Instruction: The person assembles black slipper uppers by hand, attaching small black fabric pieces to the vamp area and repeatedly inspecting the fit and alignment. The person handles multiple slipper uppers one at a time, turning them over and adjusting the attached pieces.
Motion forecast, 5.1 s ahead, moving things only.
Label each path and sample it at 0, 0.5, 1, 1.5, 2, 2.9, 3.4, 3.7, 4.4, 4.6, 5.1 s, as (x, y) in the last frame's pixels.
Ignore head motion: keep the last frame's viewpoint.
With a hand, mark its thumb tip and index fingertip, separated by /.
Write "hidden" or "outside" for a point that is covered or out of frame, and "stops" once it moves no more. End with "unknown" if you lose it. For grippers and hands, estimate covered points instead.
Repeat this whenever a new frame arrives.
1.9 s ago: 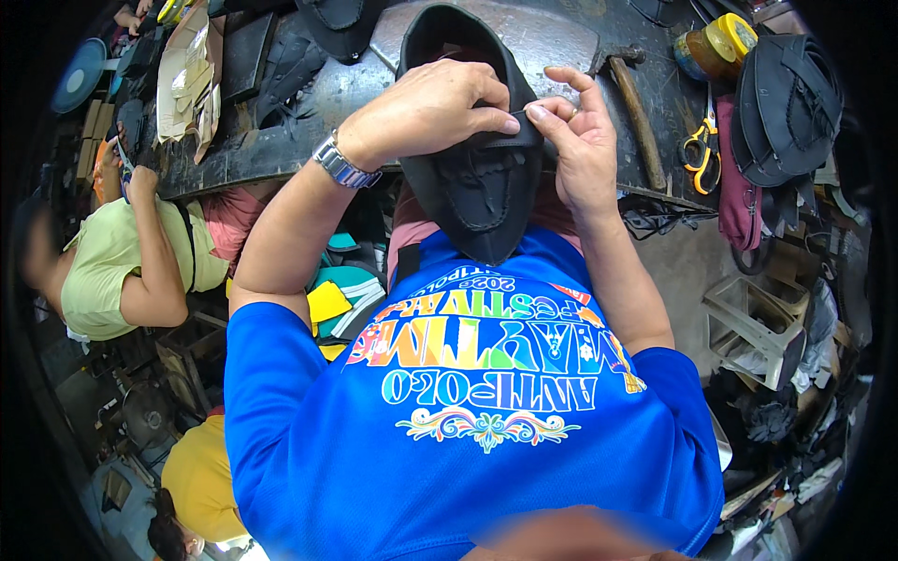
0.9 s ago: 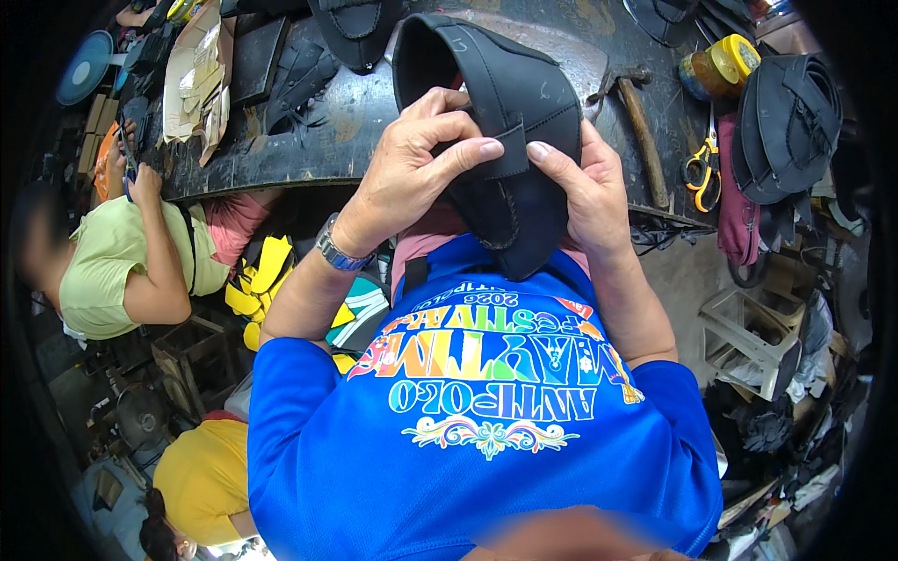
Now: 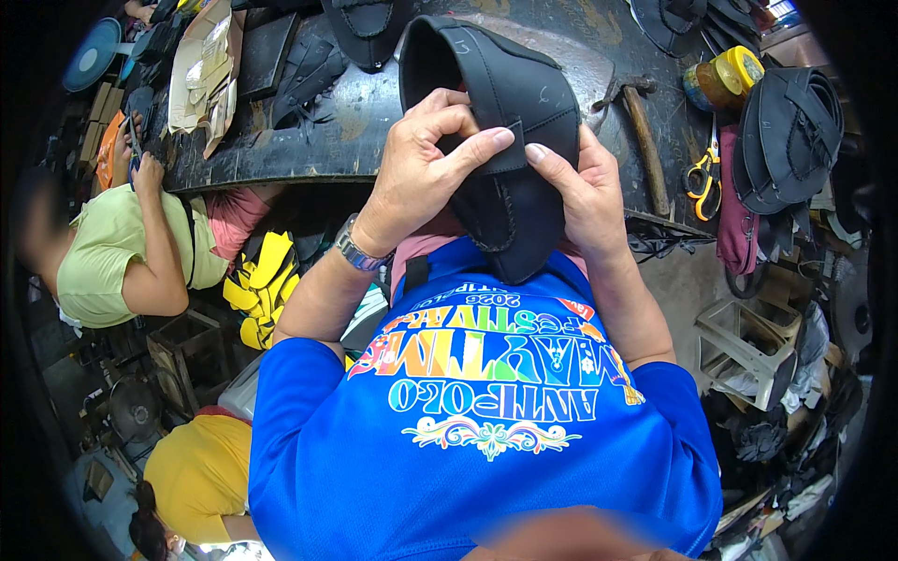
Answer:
black slipper upper with strap and tassels: (505, 140) (499, 142) (498, 147) (501, 143) (503, 145) (505, 160) (512, 157) (508, 162) (496, 147) (545, 53) (493, 58)
left hand: (502, 143)/(478, 152) (498, 136)/(474, 150) (499, 138)/(470, 151) (509, 143)/(476, 146) (519, 136)/(517, 110) (450, 107)/(440, 85) (455, 151)/(471, 138) (443, 142)/(462, 128) (418, 115)/(458, 104) (373, 34)/(406, 8) (415, 72)/(410, 43)
right hand: (534, 147)/(525, 115) (548, 133)/(521, 118) (555, 125)/(522, 117) (519, 156)/(519, 125) (522, 149)/(520, 122) (553, 132)/(533, 111) (579, 138)/(557, 111) (576, 138)/(551, 120) (562, 132)/(544, 97) (580, 78)/(573, 35) (559, 146)/(555, 97)

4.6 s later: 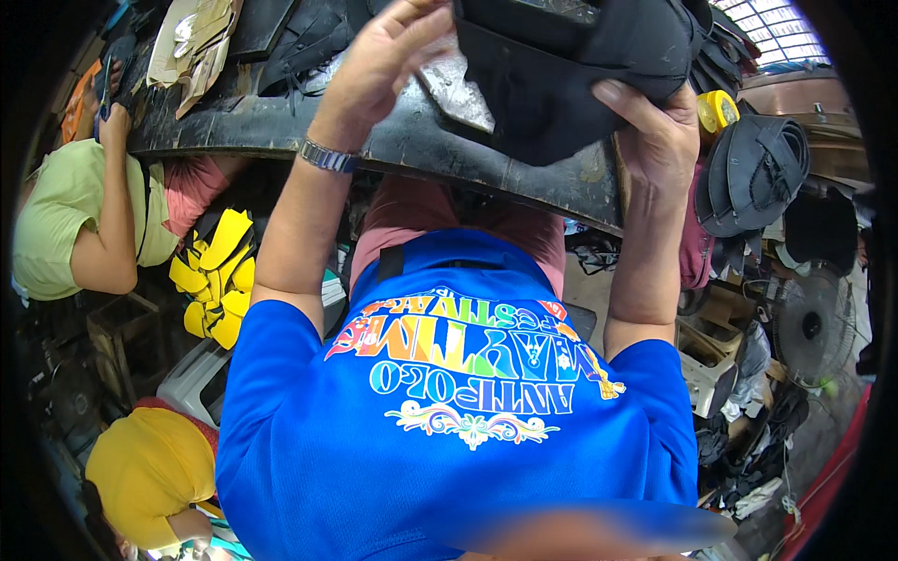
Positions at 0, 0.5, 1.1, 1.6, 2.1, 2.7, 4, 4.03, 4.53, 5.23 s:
black slipper upper with strap and tassels: (568, 70) (503, 64) (499, 70) (501, 71) (502, 72) (502, 67) (481, 110) stops
wooden-handled hammer: (620, 168) (620, 168) (545, 107) (607, 83) (542, 108) (582, 111) (599, 80) (599, 84) (569, 119) (537, 95)
left hand: (408, 13)/outside (425, 61)/(424, 33) (433, 50)/(430, 29) (435, 50)/(434, 30) (435, 53)/(436, 33) (428, 48)/(433, 29) (431, 38)/(431, 26) (431, 38)/(431, 26) unknown
right hand: (594, 98)/(598, 61) (542, 155)/(549, 110) (569, 128)/(578, 78) (568, 136)/(591, 86) (549, 146)/(552, 97) (583, 149)/(598, 103) (567, 136)/(577, 88) (566, 142)/(578, 93) (576, 156)/(585, 108) (560, 141)/(558, 95)

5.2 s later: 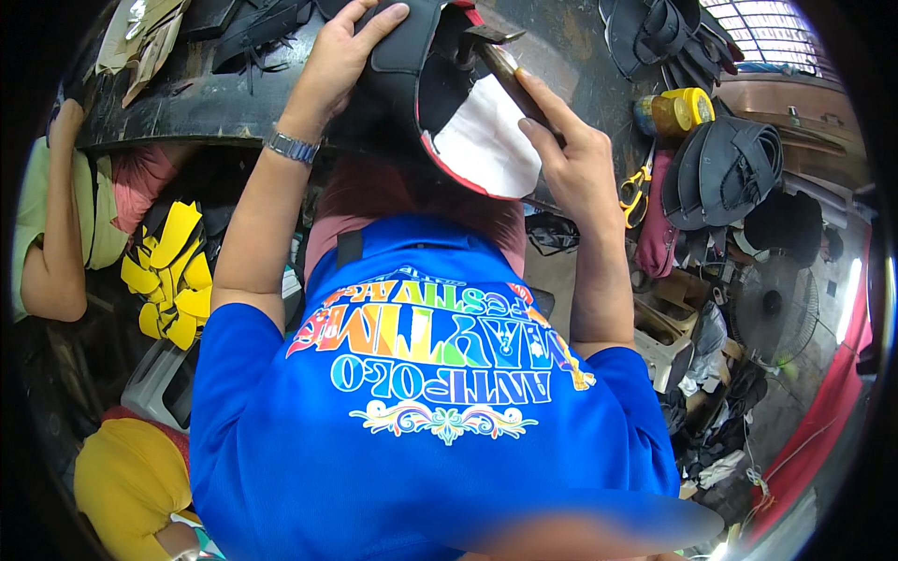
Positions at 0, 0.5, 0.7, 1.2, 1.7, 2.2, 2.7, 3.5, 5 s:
black slipper upper with strap and tassels: (449, 91) (452, 95) (449, 95) (521, 76) (563, 98) (517, 110) (496, 117) (478, 140) (479, 143)
wooden-handled hammer: (514, 81) (575, 112) (501, 109) hidden hidden hidden (588, 131) stops
left hand: (399, 9)/outside (397, 11)/(403, 0) (395, 12)/outside outside (479, 38)/(477, 15) (472, 69)/(493, 63) (441, 77)/(469, 73) (421, 100)/(447, 91) (416, 100)/(442, 96)
right hand: (533, 130)/(536, 83) (561, 170)/(584, 122) (517, 152)/(519, 98) (590, 139)/(602, 111) (627, 134)/(606, 101) (592, 136)/(566, 107) (565, 139)/(536, 112) (553, 148)/(532, 122) (554, 145)/(534, 125)

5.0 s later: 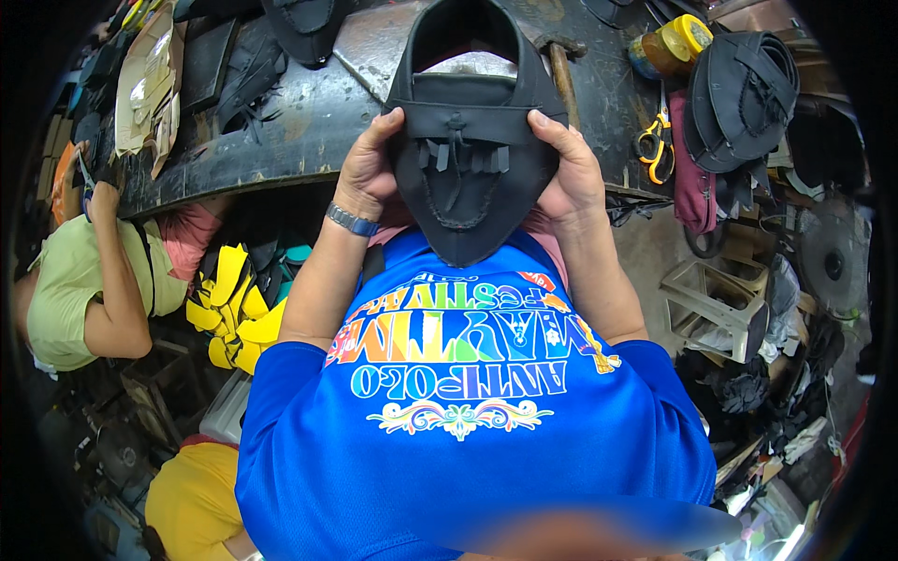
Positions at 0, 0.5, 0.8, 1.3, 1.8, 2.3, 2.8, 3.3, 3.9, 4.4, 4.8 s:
black slipper upper with strap and tassels: (466, 133) (479, 133) (469, 134) (473, 134) (474, 134) (472, 133) (643, 46) (747, 83) (749, 82) (756, 86) (756, 86)
left hand: (395, 110)/(423, 100) (437, 110)/(452, 88) (455, 127)/(456, 95) (425, 95)/(456, 92) (417, 92)/(456, 92) (450, 119)/(459, 98) (403, 87)/(420, 78) (407, 91)/(415, 83) (416, 96)/(423, 88) (431, 97)/(434, 90) (434, 102)/(434, 93)
right hand: (535, 113)/(514, 100) (552, 104)/(561, 64) (516, 113)/(510, 77) (520, 111)/(518, 82) (521, 113)/(519, 85) (517, 118)/(519, 91) (718, 58)/(719, 36) (769, 50)/(775, 49) (773, 59)/(776, 58) outside outside

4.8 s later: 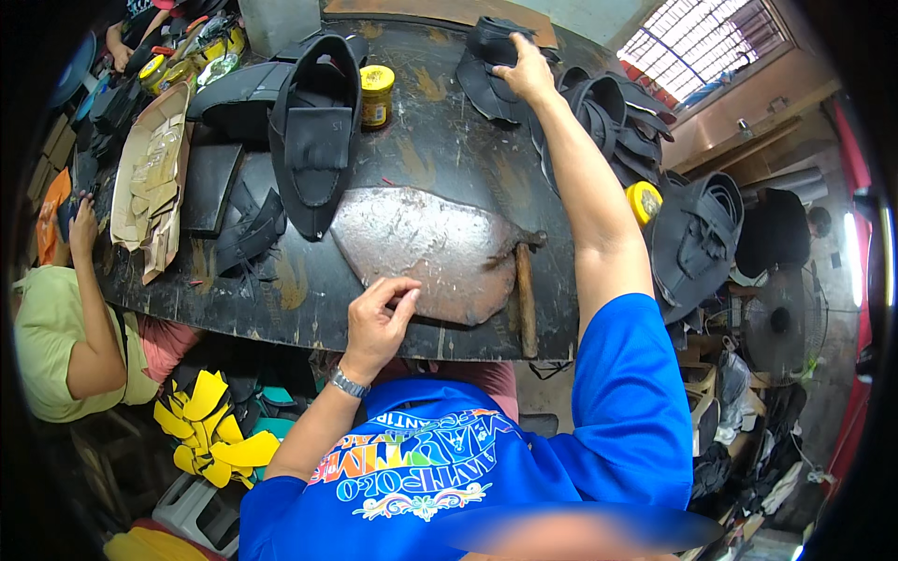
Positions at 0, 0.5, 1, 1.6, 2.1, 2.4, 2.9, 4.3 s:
black fringed slipper upper: (491, 62) (489, 63) (461, 121) (439, 115) (446, 119) (432, 126) (461, 110) (431, 120)
black fringed slipper upper: (494, 101) (492, 103) (467, 182) (482, 181) stops
small black fabric strap: hidden hidden hidden hidden hidden hidden (523, 71) (523, 218)
left hand: (414, 293)/(415, 284) (416, 296)/(417, 289) (418, 293)/(419, 286) (418, 294)/(420, 285) (419, 295)/(422, 285) (419, 294)/(421, 285) (70, 429)/(102, 381) (465, 124)/(466, 131)
right hand: (494, 68)/(515, 32) (490, 60)/(511, 35) (447, 142)/(471, 113) (445, 71)/(453, 61) (422, 93)/(452, 89) (410, 104)/(420, 89) (521, 69)/(524, 68) (533, 214)/(547, 186)

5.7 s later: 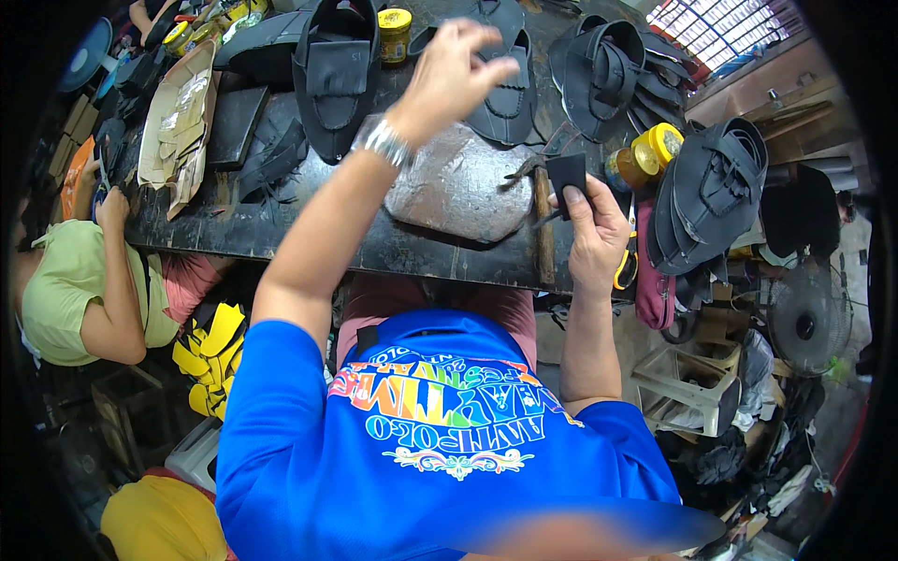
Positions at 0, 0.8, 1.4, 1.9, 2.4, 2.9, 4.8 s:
black fringed slipper upper: (477, 28) (425, 213) (433, 230) (436, 249) stops
small black fabric strap: (565, 182) (529, 250) (472, 214) (476, 239) (466, 251) (454, 264) (508, 259)
left hand: (508, 69)/(493, 42) (411, 155)/(414, 156) (388, 213)/(386, 178) (408, 231)/(403, 210) (430, 255)/(439, 251) (428, 270)/(439, 271) (410, 222)/(433, 220)
right hand: (560, 193)/(561, 171) (534, 237)/(528, 227) (463, 191)/(462, 198) (473, 221)/(469, 219) (469, 239)/(469, 229) (448, 263)/(455, 250) (507, 260)/(506, 226)

